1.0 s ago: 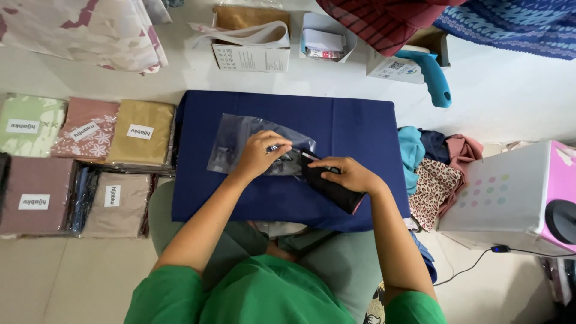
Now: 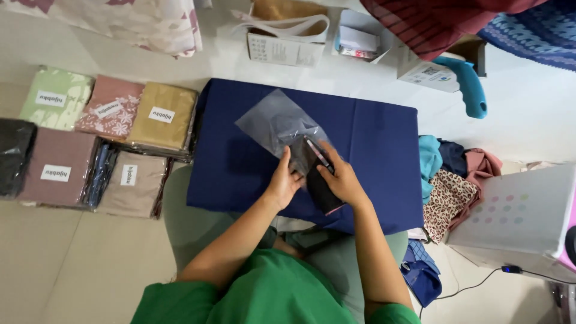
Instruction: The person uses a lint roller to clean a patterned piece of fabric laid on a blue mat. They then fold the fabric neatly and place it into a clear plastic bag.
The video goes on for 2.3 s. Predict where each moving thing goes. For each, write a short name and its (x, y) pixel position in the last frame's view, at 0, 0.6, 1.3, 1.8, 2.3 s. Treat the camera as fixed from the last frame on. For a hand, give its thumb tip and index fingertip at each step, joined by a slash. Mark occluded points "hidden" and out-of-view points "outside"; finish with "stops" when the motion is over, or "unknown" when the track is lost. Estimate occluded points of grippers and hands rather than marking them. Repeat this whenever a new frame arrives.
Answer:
folded black patterned fabric: (320, 176) (307, 157) (303, 154) (315, 150) (317, 149)
left hand: (288, 141)/(293, 148) (275, 149)/(280, 149) (280, 154)/(267, 148) (276, 152)/(254, 132) (313, 165)/(319, 143)
right hand: (319, 167)/(320, 140) (319, 155)/(300, 135) (304, 178)/(303, 143) (309, 190)/(304, 170) (306, 179)/(301, 168)

